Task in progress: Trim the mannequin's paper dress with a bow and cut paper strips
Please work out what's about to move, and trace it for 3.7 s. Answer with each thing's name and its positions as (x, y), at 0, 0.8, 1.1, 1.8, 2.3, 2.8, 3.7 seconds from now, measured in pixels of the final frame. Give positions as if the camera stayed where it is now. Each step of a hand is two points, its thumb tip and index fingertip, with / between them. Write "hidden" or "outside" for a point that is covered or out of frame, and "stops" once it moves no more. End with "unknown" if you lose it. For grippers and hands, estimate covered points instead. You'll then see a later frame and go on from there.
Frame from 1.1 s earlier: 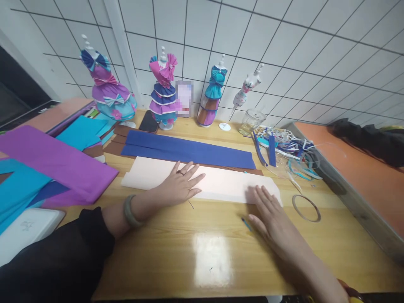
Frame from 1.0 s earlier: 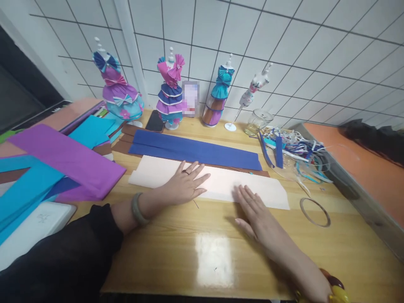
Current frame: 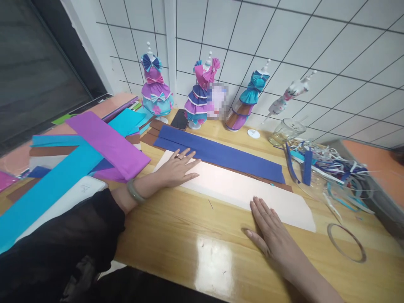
pale pink paper sheet: (227, 187) (227, 187) (227, 187) (227, 181) (230, 181) (228, 168) (223, 168)
left hand: (197, 175)/(201, 160) (214, 182)/(219, 165) (243, 197)/(248, 181) (234, 174)/(230, 170) (241, 170)/(234, 170) (228, 156)/(223, 157) (244, 202)/(242, 193)
right hand: (248, 232)/(253, 204) (288, 241)/(298, 216) (310, 224)/(302, 213) (290, 194)/(285, 187) (289, 194)/(284, 192) (286, 193)/(278, 188) (281, 195)/(275, 190)

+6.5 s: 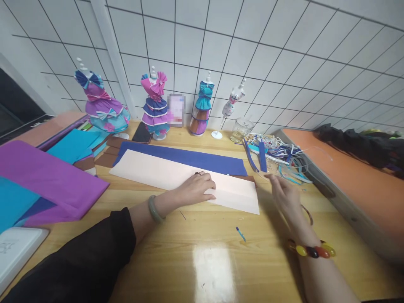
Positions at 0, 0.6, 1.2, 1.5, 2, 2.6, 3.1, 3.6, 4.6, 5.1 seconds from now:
left hand: (215, 199)/(214, 191) (216, 198)/(214, 191) (215, 199)/(214, 191) (215, 199)/(213, 191) (214, 199)/(213, 191) (215, 199)/(213, 191) (216, 198)/(214, 191) (215, 198)/(214, 188) (216, 195)/(218, 188) (215, 195)/(221, 179)
right hand: (272, 177)/(265, 177) (257, 183)/(253, 184) (255, 184)/(250, 185) (255, 184)/(250, 184) (255, 184)/(251, 184) (260, 179)/(258, 176) (244, 186)/(242, 187) (238, 213)/(231, 210) (287, 192)/(276, 185) (250, 196)/(240, 189)

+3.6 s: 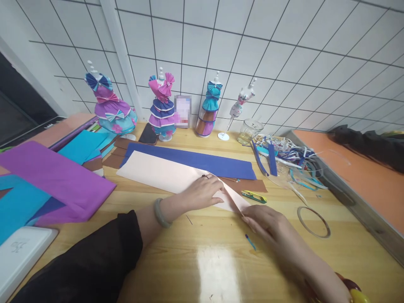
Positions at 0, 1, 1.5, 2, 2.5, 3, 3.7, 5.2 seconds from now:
yellow and black utility knife: (254, 197) (254, 197) (249, 195) (282, 213) (283, 212) (274, 205) (286, 217) (278, 225)
left hand: (223, 202)/(221, 192) (224, 200)/(226, 192) (223, 200)/(229, 182) (224, 199)/(228, 182) (225, 200)/(226, 187) (225, 200)/(226, 189) (241, 205)/(234, 201) (241, 201)/(237, 201)
right hand: (248, 220)/(241, 217) (301, 199)/(288, 190) (260, 202)/(249, 194) (306, 217)/(300, 211) (325, 215)/(329, 212) (284, 217)/(275, 208) (296, 221)/(289, 216) (283, 231)/(275, 218)

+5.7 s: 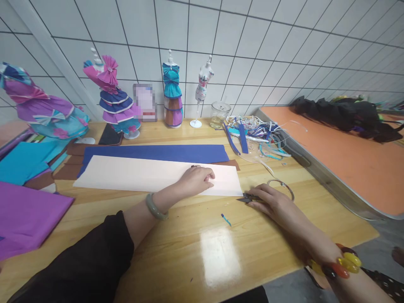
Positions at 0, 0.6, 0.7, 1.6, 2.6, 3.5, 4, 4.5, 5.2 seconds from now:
yellow and black utility knife: (251, 199) (251, 198) (251, 198) (251, 198) (247, 199) (244, 198) (245, 198) (239, 197) (237, 197)
left hand: (211, 185)/(213, 180) (218, 195)/(225, 187) (219, 195)/(225, 187) unknown
right hand: (252, 203)/(245, 195) (250, 204)/(247, 195) (250, 204)/(247, 196) (250, 203)/(247, 197) (246, 204)/(243, 197) (244, 205)/(241, 195) (246, 204)/(243, 196) (239, 202)/(237, 196) (238, 204)/(234, 197)

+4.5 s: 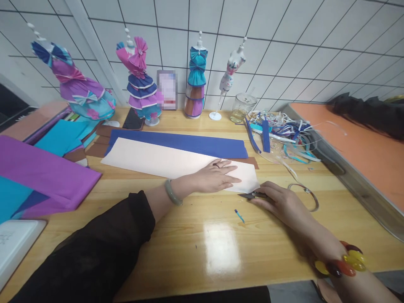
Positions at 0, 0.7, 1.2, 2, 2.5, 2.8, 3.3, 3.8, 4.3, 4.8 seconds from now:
yellow and black utility knife: (254, 195) (252, 195) (249, 194) (246, 194) (240, 193) (241, 193) (235, 193) (236, 193) (231, 191) (230, 190)
left hand: (232, 186)/(241, 182) (232, 186)/(241, 182) (233, 185)/(241, 183) (233, 185)/(241, 182) (232, 185)/(240, 183) (231, 185)/(240, 183) (233, 186)/(240, 182) (231, 180)/(241, 174) (223, 179)/(230, 172) (223, 180)/(229, 172)
right hand: (254, 200)/(253, 194) (253, 201)/(250, 194) (251, 199)/(248, 193) (248, 199)/(244, 192) (241, 198)/(238, 190) (244, 198)/(240, 191) (236, 197)/(234, 189) (238, 197)/(236, 191) (232, 195)/(231, 188) (231, 195)/(232, 190)

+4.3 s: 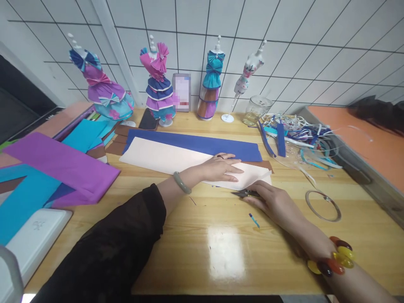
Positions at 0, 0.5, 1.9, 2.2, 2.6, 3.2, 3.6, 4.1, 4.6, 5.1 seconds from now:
yellow and black utility knife: (245, 194) (245, 193) (234, 191) (235, 191) (231, 191) (229, 190) (226, 189) (226, 188) (252, 182) (278, 177)
right hand: (247, 198)/(245, 191) (246, 198)/(246, 193) (235, 195)/(235, 191) (236, 196)/(236, 191) (232, 195)/(232, 190) (231, 194)/(232, 189) stops

